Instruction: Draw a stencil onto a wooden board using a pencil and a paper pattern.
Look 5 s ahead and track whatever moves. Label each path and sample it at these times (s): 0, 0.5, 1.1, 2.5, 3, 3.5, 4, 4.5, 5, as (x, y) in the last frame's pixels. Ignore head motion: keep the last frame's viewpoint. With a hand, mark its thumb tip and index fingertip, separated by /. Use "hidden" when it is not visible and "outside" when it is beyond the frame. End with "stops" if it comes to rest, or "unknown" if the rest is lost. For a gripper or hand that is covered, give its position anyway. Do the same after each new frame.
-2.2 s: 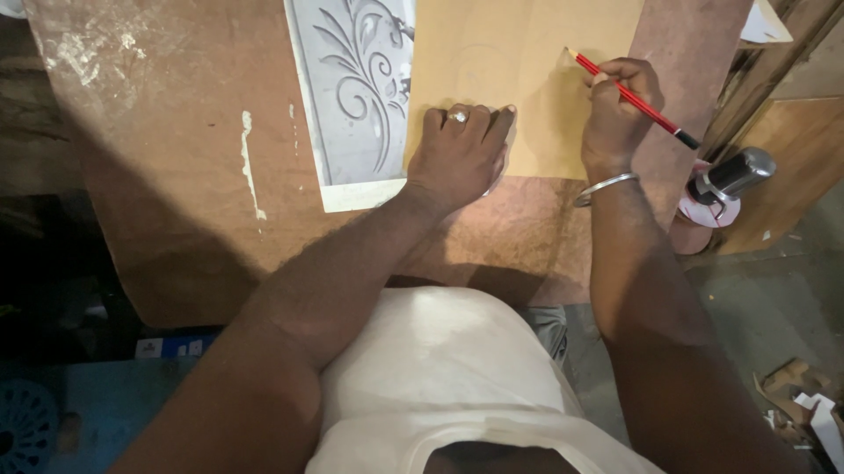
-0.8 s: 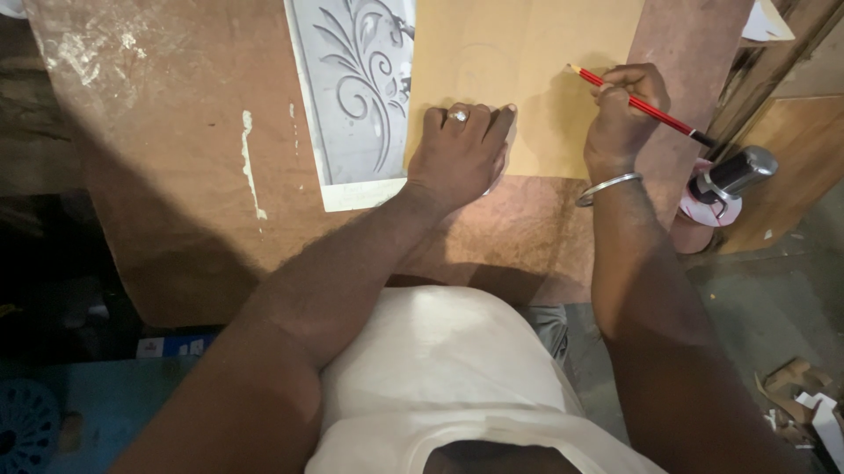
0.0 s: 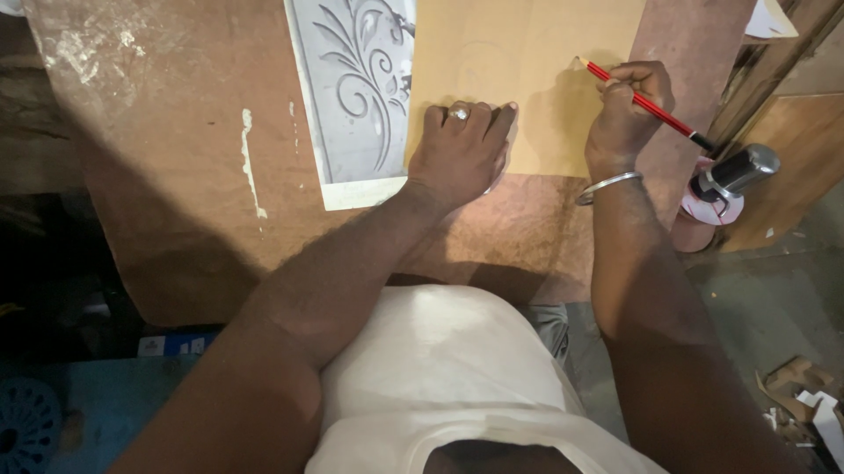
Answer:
red pencil: (644, 101) (641, 103) (633, 96) (643, 102) (640, 104) (641, 101) (639, 98) (636, 93) (628, 87)
right hand: (619, 87)/(618, 75) (610, 90)/(610, 76) (604, 74)/(605, 68) (614, 87)/(612, 76) (612, 87)/(612, 77) (612, 83)/(615, 74) (612, 78)/(613, 69) (608, 71)/(612, 64) (603, 62)/(607, 57)

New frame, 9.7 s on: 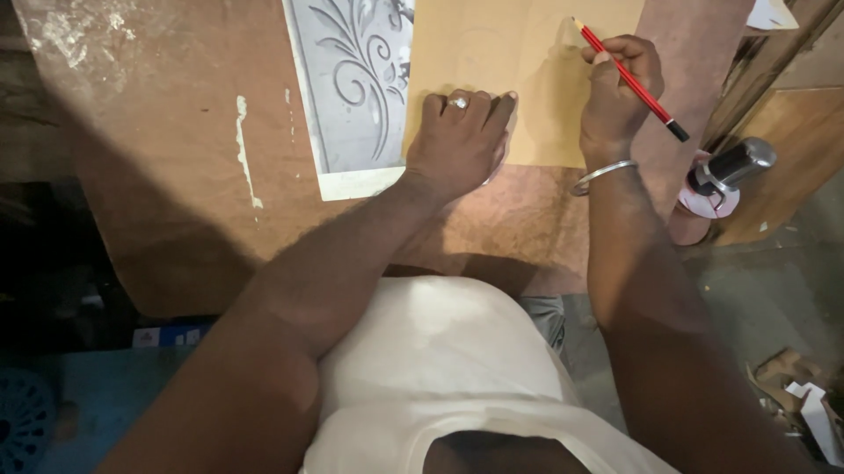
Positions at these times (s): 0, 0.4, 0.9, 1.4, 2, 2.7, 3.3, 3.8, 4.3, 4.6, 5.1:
right hand: (604, 53)/(609, 46) (603, 56)/(607, 46) (606, 57)/(609, 47) (600, 58)/(599, 49) (600, 57)/(603, 48) (593, 56)/(595, 49) (588, 57)/(588, 50) (586, 56)/(586, 52) (584, 60)/(581, 58) (584, 63)/(579, 62) (576, 71)/(575, 72)

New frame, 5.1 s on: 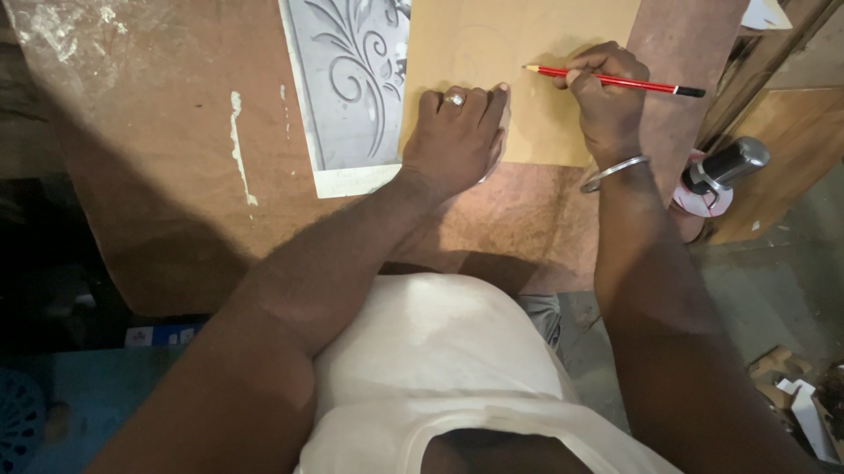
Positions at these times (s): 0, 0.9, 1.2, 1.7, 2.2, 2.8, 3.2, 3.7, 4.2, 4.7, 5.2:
right hand: (574, 70)/(572, 71) (569, 74)/(567, 73) (575, 66)/(571, 64) (571, 77)/(569, 77) (574, 68)/(572, 64) (586, 54)/(586, 47) (592, 54)/(592, 46) (597, 55)/(594, 48) (599, 59)/(600, 50) (599, 51)/(607, 50) (599, 52)/(605, 51)

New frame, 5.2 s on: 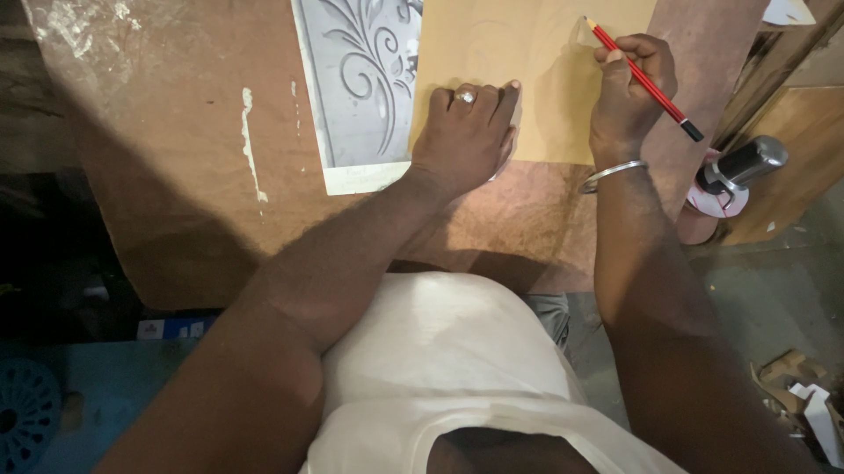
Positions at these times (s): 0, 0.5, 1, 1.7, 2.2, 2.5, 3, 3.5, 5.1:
red pencil: (642, 79) (644, 81) (644, 80) (598, 67) (603, 68) (604, 67) (602, 60) (610, 62) (595, 73)
right hand: (616, 46)/(622, 44) (614, 44)/(623, 46) (616, 51)/(624, 47) (574, 62)/(588, 26) (575, 57)/(597, 9) (576, 64)/(595, 25) (570, 50)/(593, 34) (580, 45)/(601, 34) (569, 57)/(586, 51)

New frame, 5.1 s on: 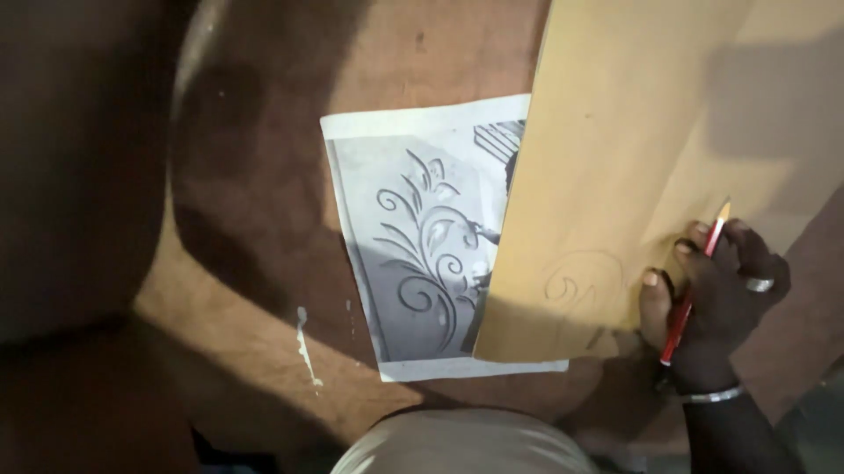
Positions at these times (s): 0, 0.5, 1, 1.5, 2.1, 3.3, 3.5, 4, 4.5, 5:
red pencil: (694, 287) (683, 280) (701, 472) outside outside hidden hidden hidden hidden hidden
small white eraser: hidden hidden hidden hidden hidden hidden hidden hidden (503, 429) (729, 285)
right hand: (657, 259)/(681, 252) (649, 253)/(674, 232) (644, 394)/(652, 372) outside/(527, 463) outside/(499, 455) outside/(426, 465) outside/(436, 464) outside (509, 443)/(503, 423) (732, 292)/(773, 287)

